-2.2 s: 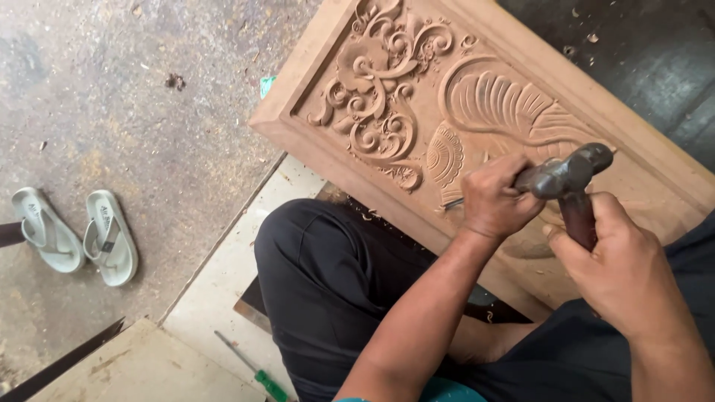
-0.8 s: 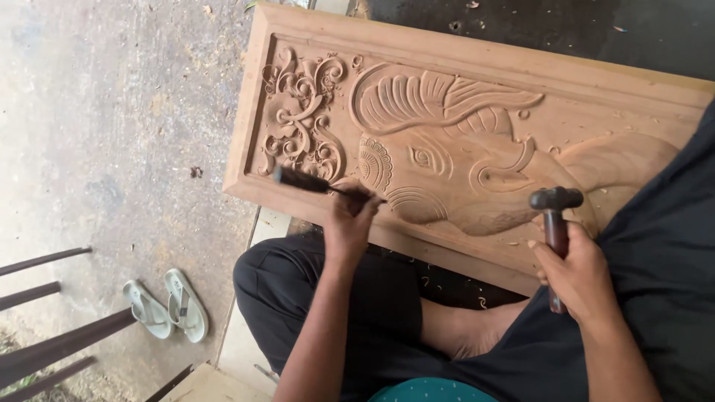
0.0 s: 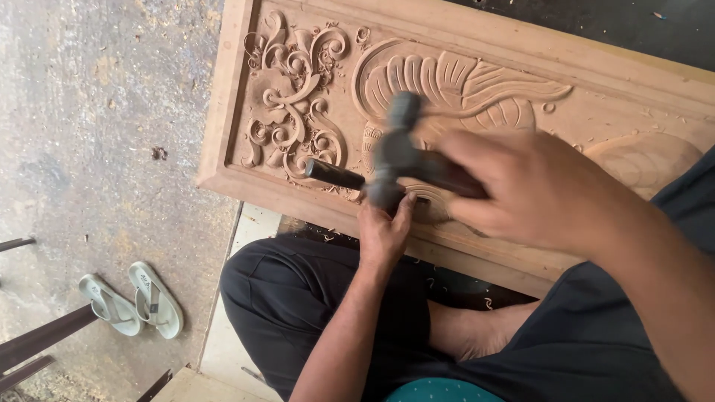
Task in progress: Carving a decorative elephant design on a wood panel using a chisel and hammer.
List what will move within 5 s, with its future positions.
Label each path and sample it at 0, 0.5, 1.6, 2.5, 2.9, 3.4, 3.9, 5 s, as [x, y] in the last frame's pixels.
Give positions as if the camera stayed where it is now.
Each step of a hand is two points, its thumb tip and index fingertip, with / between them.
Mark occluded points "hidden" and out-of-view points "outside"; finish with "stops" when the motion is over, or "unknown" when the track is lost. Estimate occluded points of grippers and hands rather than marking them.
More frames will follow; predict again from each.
ball-peen hammer with wooden handle: [430, 168] [308, 174] [333, 157] [343, 137] [361, 134] [369, 129] [378, 120] [388, 118]
carving chisel with dark handle: [363, 184] hidden [364, 181] [380, 178] [387, 178] [391, 174] [394, 171] [400, 168]
left hand: [409, 197]/[399, 188] [410, 200]/[402, 199] [418, 194]/[407, 186] [418, 195]/[404, 183] [422, 194]/[408, 188] [421, 194]/[412, 184] stops
right hand: [453, 195]/[438, 157] [363, 172]/[299, 157] [364, 160]/[303, 135] [389, 146]/[332, 118] [378, 144]/[333, 118] [390, 140]/[347, 109] [394, 133]/[353, 90] [410, 134]/[375, 95]

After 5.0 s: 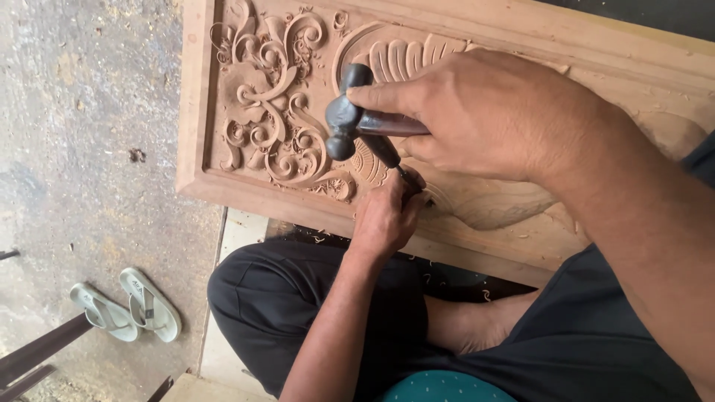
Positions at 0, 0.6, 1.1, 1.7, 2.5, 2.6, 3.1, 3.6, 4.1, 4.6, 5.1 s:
ball-peen hammer with wooden handle: [378, 122] [392, 108] [404, 120] [426, 138] [456, 194] [468, 201] [478, 224] [488, 255] [584, 209] [629, 142] [629, 181]
carving chisel with dark handle: [397, 166] [401, 162] [403, 166] [410, 168] [426, 196] hidden hidden hidden [421, 290] [222, 184] [205, 169]
left hand: [426, 195]/[414, 184] [426, 193]/[418, 182] [427, 195]/[420, 183] [427, 197]/[420, 185] [433, 204]/[425, 185] [433, 205]/[423, 188] [431, 206]/[435, 197] [422, 223]/[425, 205] [422, 253]/[436, 234] [302, 182]/[291, 177] [266, 160]/[256, 158]
right hand: [403, 139]/[362, 96] [431, 142]/[389, 90] [431, 144]/[401, 93] [446, 166]/[402, 109] [462, 221]/[426, 149] [470, 226]/[440, 157] [482, 246]/[453, 177] [485, 271]/[456, 200] [541, 233]/[569, 171] [580, 172]/[606, 139] [382, 261]/[397, 225]

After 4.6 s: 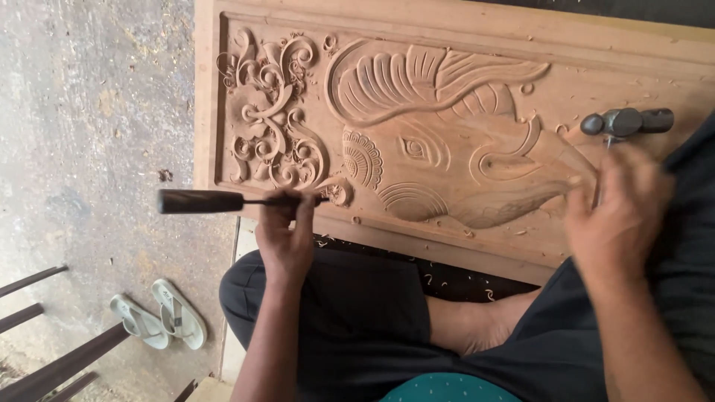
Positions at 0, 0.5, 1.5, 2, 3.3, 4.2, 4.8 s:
ball-peen hammer with wooden handle: [614, 145] [619, 182] [619, 182] [619, 182] [619, 182] [619, 182] [622, 142]
carving chisel with dark handle: [242, 201] [228, 190] [242, 184] [247, 183] [237, 202] [250, 200] [373, 185]
left hand: [313, 199]/[303, 194] [282, 180]/[273, 180] [294, 180]/[286, 178] [297, 179]/[290, 176] [291, 198]/[282, 195] [301, 201]/[290, 193] [395, 207]/[392, 197]
right hand: [577, 179]/[597, 146] [391, 274]/[404, 237] [356, 257]/[358, 223] [357, 290]/[354, 266] [468, 299]/[484, 291] [467, 281]/[470, 259] [599, 163]/[622, 146]

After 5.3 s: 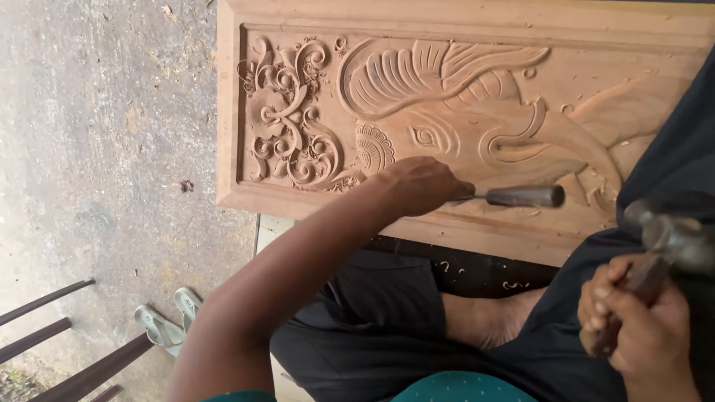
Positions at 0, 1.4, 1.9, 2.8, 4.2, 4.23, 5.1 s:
ball-peen hammer with wooden handle: [646, 274] [569, 284] [592, 309] [572, 300] [585, 294] [579, 288] [592, 286]
carving chisel with dark handle: [486, 197] [493, 232] [496, 245] [499, 240] [504, 234] [504, 234] [504, 228]
left hand: [453, 193]/[464, 196] [462, 221]/[483, 216] [539, 272]/[521, 260] [539, 265]/[537, 251] [544, 258]/[539, 243] [544, 257]/[539, 242] [546, 249]/[543, 232]
right hand: [606, 291]/[615, 285] [534, 298]/[561, 265] [548, 303]/[555, 316] [541, 300]/[553, 304] [558, 289]/[576, 285] [555, 289]/[572, 285] [558, 284]/[574, 278]

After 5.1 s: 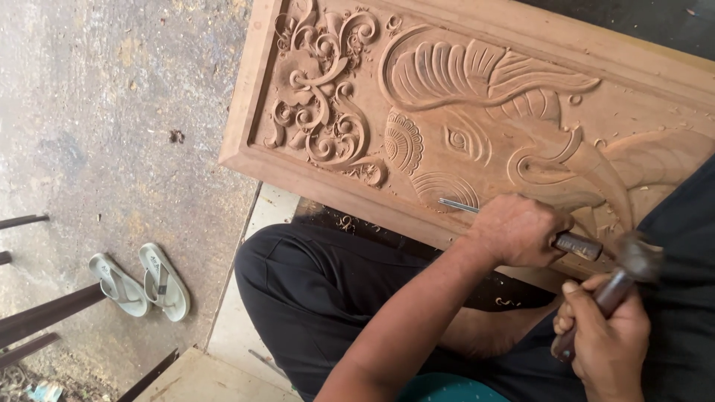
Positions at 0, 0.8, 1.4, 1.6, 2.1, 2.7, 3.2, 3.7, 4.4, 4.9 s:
ball-peen hammer with wooden handle: [611, 294] [621, 286] [624, 284] [633, 281] [633, 279] [645, 267] [649, 259] [645, 260] [644, 254] [662, 250]
carving chisel with dark handle: [520, 226] [523, 222] [524, 220] [526, 220] [528, 216] [530, 211] [531, 206] [530, 206] [534, 202] [534, 197]
left hand: [560, 252]/[557, 235] [565, 246]/[562, 232] [567, 245]/[561, 229] [571, 240]/[563, 227] [573, 236]/[566, 223] [579, 227]/[568, 212] [582, 219]/[569, 202] [581, 216]/[569, 202] [590, 210]/[574, 197] [588, 205]/[575, 191]
right hand: [564, 287]/[581, 283] [573, 285]/[589, 282] [579, 281]/[597, 278] [582, 280]/[602, 276] [583, 278]/[597, 275] [594, 267]/[615, 264] [593, 260]/[611, 255] [592, 266]/[611, 258] [607, 253]/[630, 249] [606, 257]/[630, 262]

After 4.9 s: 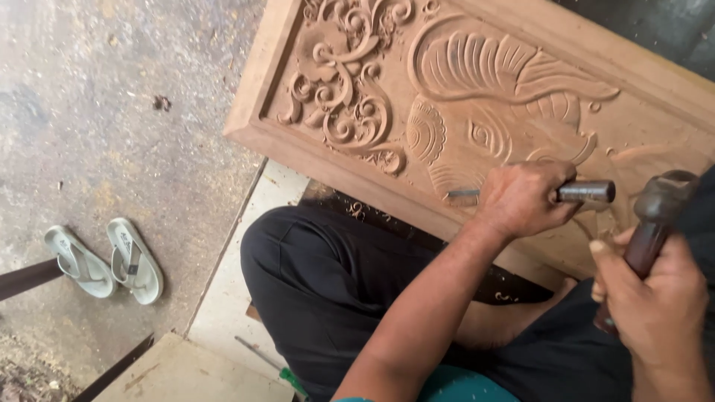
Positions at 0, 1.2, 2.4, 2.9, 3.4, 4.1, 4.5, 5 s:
ball-peen hammer with wooden handle: [646, 243] [630, 231] [565, 224] [574, 249] [565, 267] [558, 191] [386, 143] [380, 128]
carving chisel with dark handle: [530, 193] [535, 191] [493, 201] [439, 175] [382, 163] [399, 163] [406, 170] [415, 178]
left hand: [580, 202]/[568, 189] [580, 192]/[571, 180] [535, 191]/[514, 186] [441, 198]/[434, 190] [429, 189]/[417, 176] [442, 179]/[433, 175] [439, 188]/[435, 181] [437, 184]/[433, 189]
right hand: [596, 249]/[616, 254] [607, 237]/[633, 235] [542, 253]/[570, 241] [543, 264]/[558, 264] [536, 276]/[543, 273] [548, 208]/[564, 186] [412, 155]/[364, 115] [433, 141]/[361, 111]

